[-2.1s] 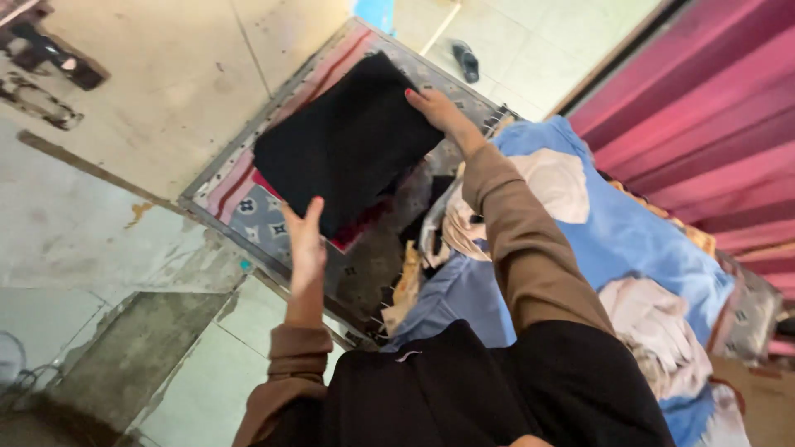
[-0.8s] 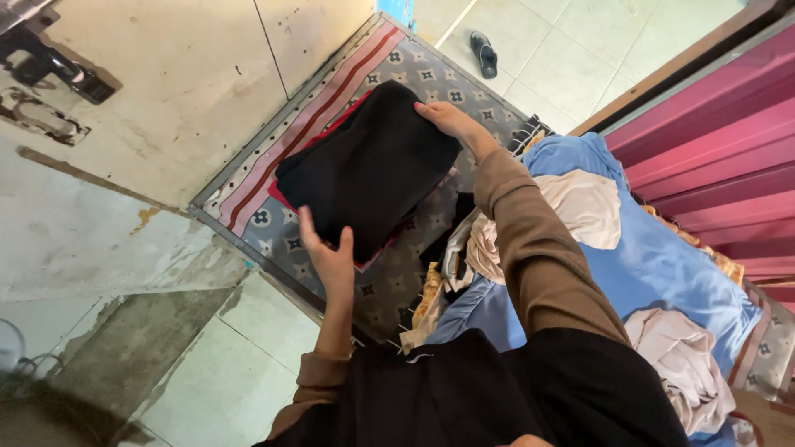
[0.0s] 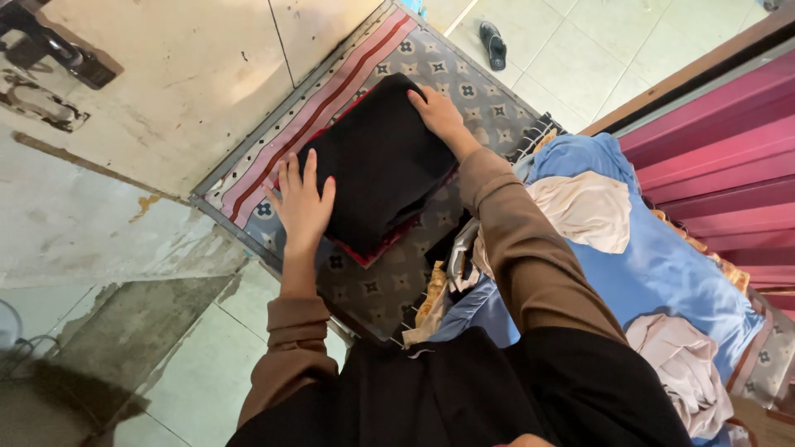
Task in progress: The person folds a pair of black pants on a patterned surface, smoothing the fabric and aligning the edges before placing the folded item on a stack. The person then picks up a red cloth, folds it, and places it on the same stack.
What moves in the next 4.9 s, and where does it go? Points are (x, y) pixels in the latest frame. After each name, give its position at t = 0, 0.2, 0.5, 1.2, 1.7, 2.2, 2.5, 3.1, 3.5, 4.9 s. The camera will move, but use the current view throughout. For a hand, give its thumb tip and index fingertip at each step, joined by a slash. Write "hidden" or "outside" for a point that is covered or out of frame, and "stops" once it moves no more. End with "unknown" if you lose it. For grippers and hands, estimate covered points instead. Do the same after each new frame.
black pants: (378, 161) (380, 162) (377, 153) (370, 158) (371, 159) (370, 159) (371, 155) (373, 152) (364, 148) (354, 161)
left hand: (332, 182)/(312, 150) (346, 188)/(323, 154) (370, 203)/(352, 169) (336, 184)/(312, 156) (373, 244)/(362, 227) (371, 231)/(367, 220) (364, 240)/(362, 229) (299, 153)/(272, 143) (301, 154)/(291, 163) (275, 163)/(258, 165)
right hand: (410, 91)/(417, 90) (421, 101)/(428, 85) (446, 163)/(448, 153) (412, 151)/(413, 140) (401, 218)/(403, 213) (401, 195)/(406, 191) (405, 212)/(404, 206) (403, 68)/(415, 70) (388, 61)/(405, 65) (375, 60)/(380, 59)

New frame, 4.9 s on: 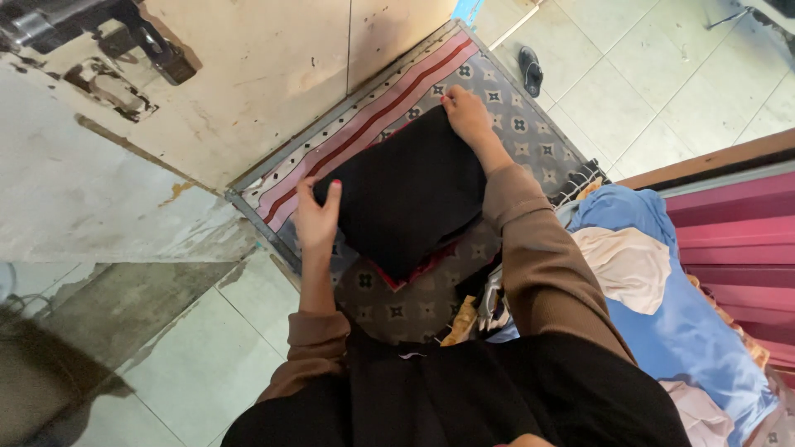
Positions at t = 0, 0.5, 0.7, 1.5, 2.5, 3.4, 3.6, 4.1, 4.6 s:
black pants: (404, 192) (414, 184) (416, 182) (429, 190) (429, 183) (432, 189) (436, 185) (421, 182) (414, 185)
left hand: (330, 184)/(311, 182) (335, 186)/(324, 173) (338, 183)/(329, 180) (368, 165)/(356, 156) (409, 112)/(416, 120) (437, 141)/(457, 102) (394, 182)/(390, 138) (342, 169)/(349, 169) (361, 216)/(323, 192)
right hand: (441, 97)/(446, 96) (444, 103)/(456, 90) (456, 106)/(466, 103) (468, 138)/(473, 124) (476, 98)/(474, 91) (485, 138)/(472, 126) (492, 134)/(483, 130) (461, 102)/(450, 108) (455, 111)/(466, 117)

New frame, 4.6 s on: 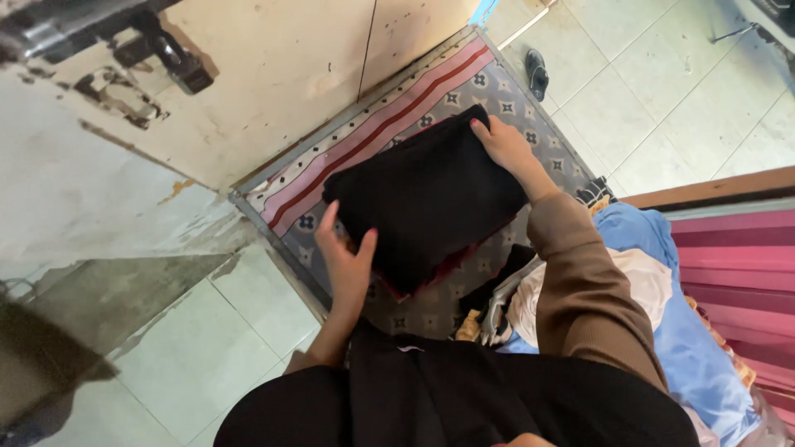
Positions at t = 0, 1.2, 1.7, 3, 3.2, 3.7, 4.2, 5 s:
black pants: (426, 199) (423, 205) (420, 202) (420, 223) (424, 230) (442, 217) (431, 227) (721, 387)
left hand: (372, 231)/(335, 204) (401, 281)/(384, 273) (392, 284)/(378, 274) (474, 155)/(485, 131) (465, 162)/(470, 146) (472, 143)/(480, 121) (387, 238)/(369, 207) (664, 423)/(646, 342)
right hand: (474, 123)/(484, 129) (484, 154)/(496, 155) (485, 148)/(490, 153) (501, 197)/(505, 202) (487, 231)/(500, 218) (482, 229)/(522, 206) (494, 219)/(505, 194) (716, 439)/(774, 440)

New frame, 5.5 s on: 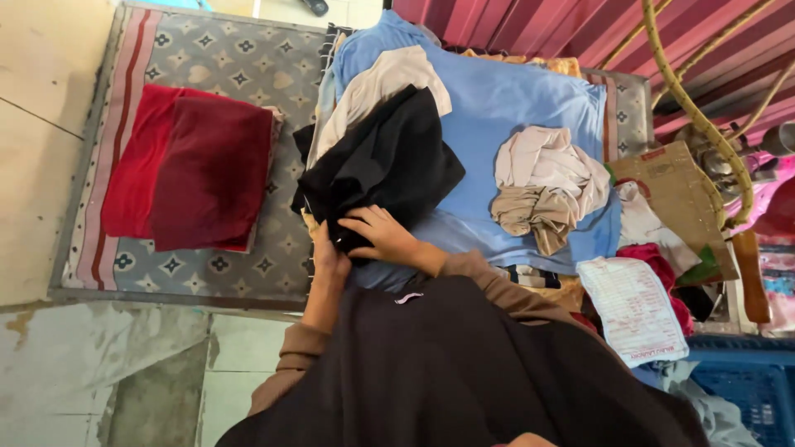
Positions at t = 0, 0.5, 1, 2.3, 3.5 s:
black pants: (379, 168) (417, 152) (443, 198) (465, 187) (393, 198)
left hand: (325, 219)/(332, 207) (329, 221)/(311, 197) (313, 239)/(285, 221) (396, 205)/(394, 198) (189, 252)/(189, 241)
right hand: (351, 251)/(342, 224) (555, 94)/(545, 92) (593, 154)/(619, 142) (426, 227)/(411, 214) (520, 135)/(527, 115)

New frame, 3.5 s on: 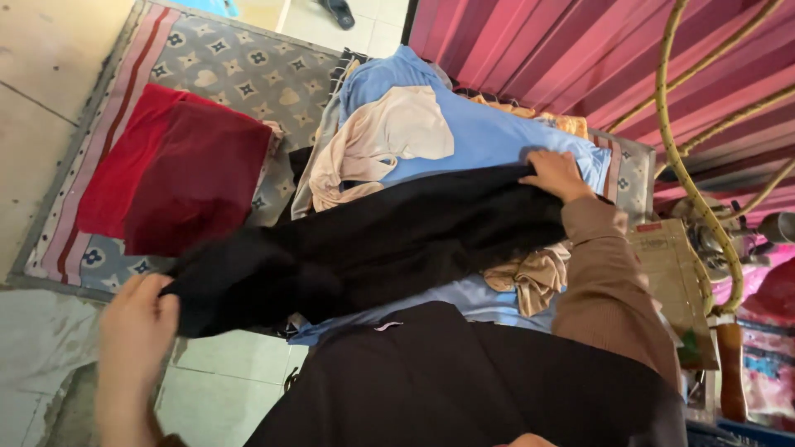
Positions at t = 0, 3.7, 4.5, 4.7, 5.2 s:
black pants: (388, 242) (414, 306) (365, 249) (381, 243) (389, 246)
left hand: (165, 295)/(166, 282) (70, 379)/(45, 370) (144, 290)/(124, 279) (297, 247)/(293, 231) (444, 315)/(442, 307)
right hand: (520, 182)/(529, 163) (759, 135)/(757, 131) (550, 143)/(547, 123) (514, 243)/(510, 225) (524, 279)/(515, 268)

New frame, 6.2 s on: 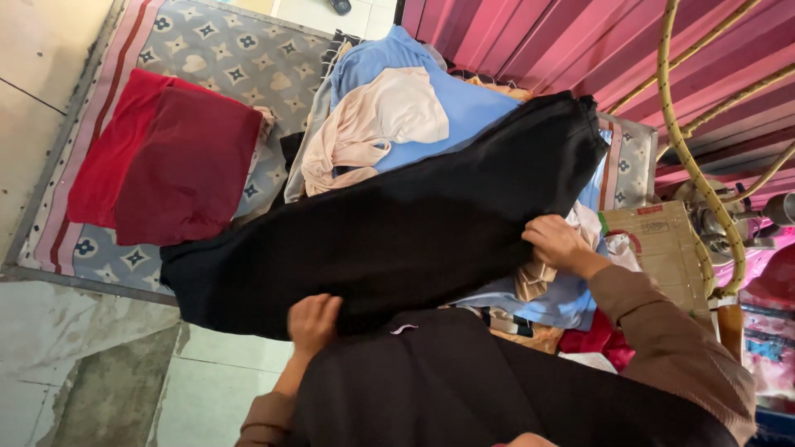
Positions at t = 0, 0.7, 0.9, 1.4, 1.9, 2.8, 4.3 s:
black pants: (388, 236) (400, 204) (404, 204) (408, 199) (412, 202) (412, 199) (473, 157)
left hand: (332, 307)/(335, 296) (205, 305)/(200, 292) (197, 298)/(195, 293) (220, 300)/(189, 291) (224, 304)/(213, 305) (239, 273)/(188, 277) (465, 216)/(473, 182)
right hand: (536, 248)/(523, 235) (511, 193)/(520, 191) (511, 190)/(517, 187) (506, 180)/(512, 177) (505, 176)/(511, 178) (506, 174)/(511, 174) (507, 200)/(507, 197)

